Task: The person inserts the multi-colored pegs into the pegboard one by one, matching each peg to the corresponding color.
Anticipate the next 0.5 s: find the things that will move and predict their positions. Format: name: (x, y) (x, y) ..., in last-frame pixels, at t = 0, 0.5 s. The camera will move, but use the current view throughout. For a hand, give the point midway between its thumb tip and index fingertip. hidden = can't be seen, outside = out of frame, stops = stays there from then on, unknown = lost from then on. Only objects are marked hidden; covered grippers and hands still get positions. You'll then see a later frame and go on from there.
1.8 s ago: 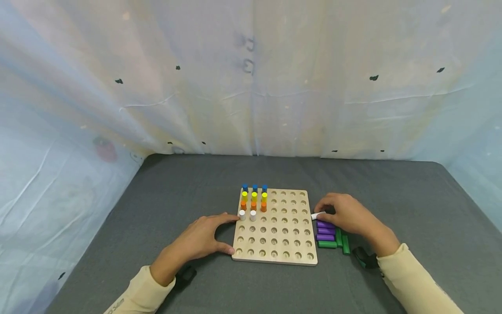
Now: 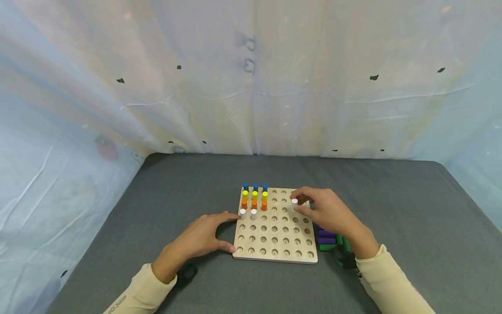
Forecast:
white peg: (295, 203) (274, 208)
right hand: (290, 205) (269, 210)

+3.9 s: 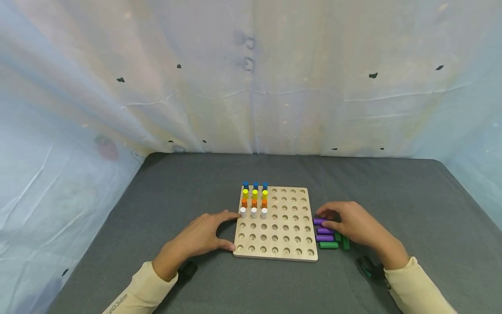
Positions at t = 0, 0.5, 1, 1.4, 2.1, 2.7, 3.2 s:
purple peg: (321, 222) (320, 219) (319, 212) (318, 209) (307, 206) (277, 212) (257, 217)
right hand: (317, 222) (314, 221) (314, 214) (313, 212) (301, 208) (271, 214) (252, 218)

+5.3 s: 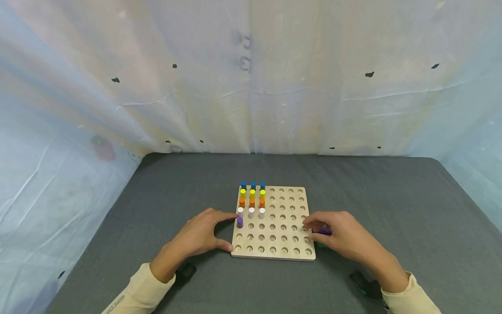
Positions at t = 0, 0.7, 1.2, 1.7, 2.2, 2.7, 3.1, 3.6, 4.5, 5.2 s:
purple peg: (325, 232) (324, 231) (320, 225) (319, 225) (318, 220) (318, 217) (316, 218) (318, 216) (311, 212) (293, 211)
green peg: hidden (323, 238) (322, 232) (327, 235) (333, 239) stops
right hand: (303, 234) (316, 236) (313, 228) (310, 226) (310, 221) (312, 219) (313, 221) (313, 220) (306, 214) (289, 212)

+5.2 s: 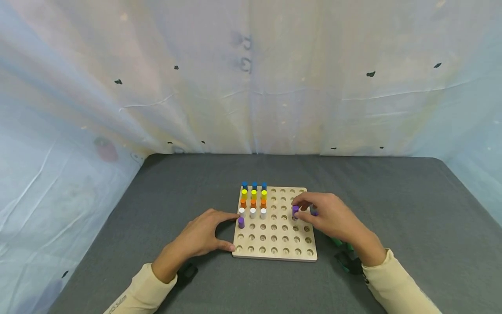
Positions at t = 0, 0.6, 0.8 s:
purple peg: (295, 211) (276, 214) (271, 215)
right hand: (291, 213) (272, 215) (267, 216)

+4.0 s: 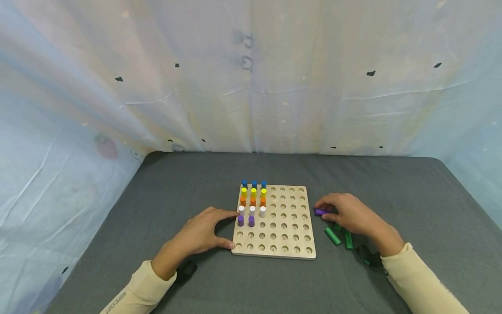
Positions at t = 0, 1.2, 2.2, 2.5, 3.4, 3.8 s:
purple peg: (321, 212) (322, 206) (294, 209) (284, 211) (263, 220) (262, 222)
right hand: (317, 214) (317, 208) (290, 209) (280, 213) (258, 224) (259, 225)

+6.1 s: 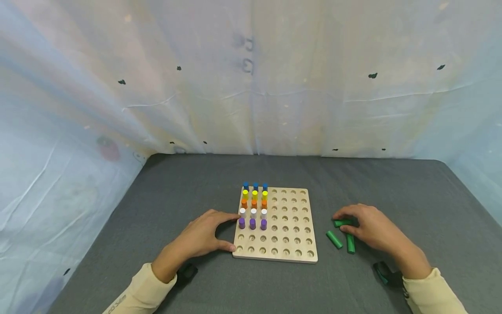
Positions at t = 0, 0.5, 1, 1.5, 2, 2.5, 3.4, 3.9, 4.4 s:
green peg: (342, 223) (340, 218) (339, 214) (326, 212) (299, 218) (272, 227) (243, 232) stops
right hand: (334, 226) (335, 221) (335, 217) (322, 216) (295, 221) (267, 230) (237, 234) stops

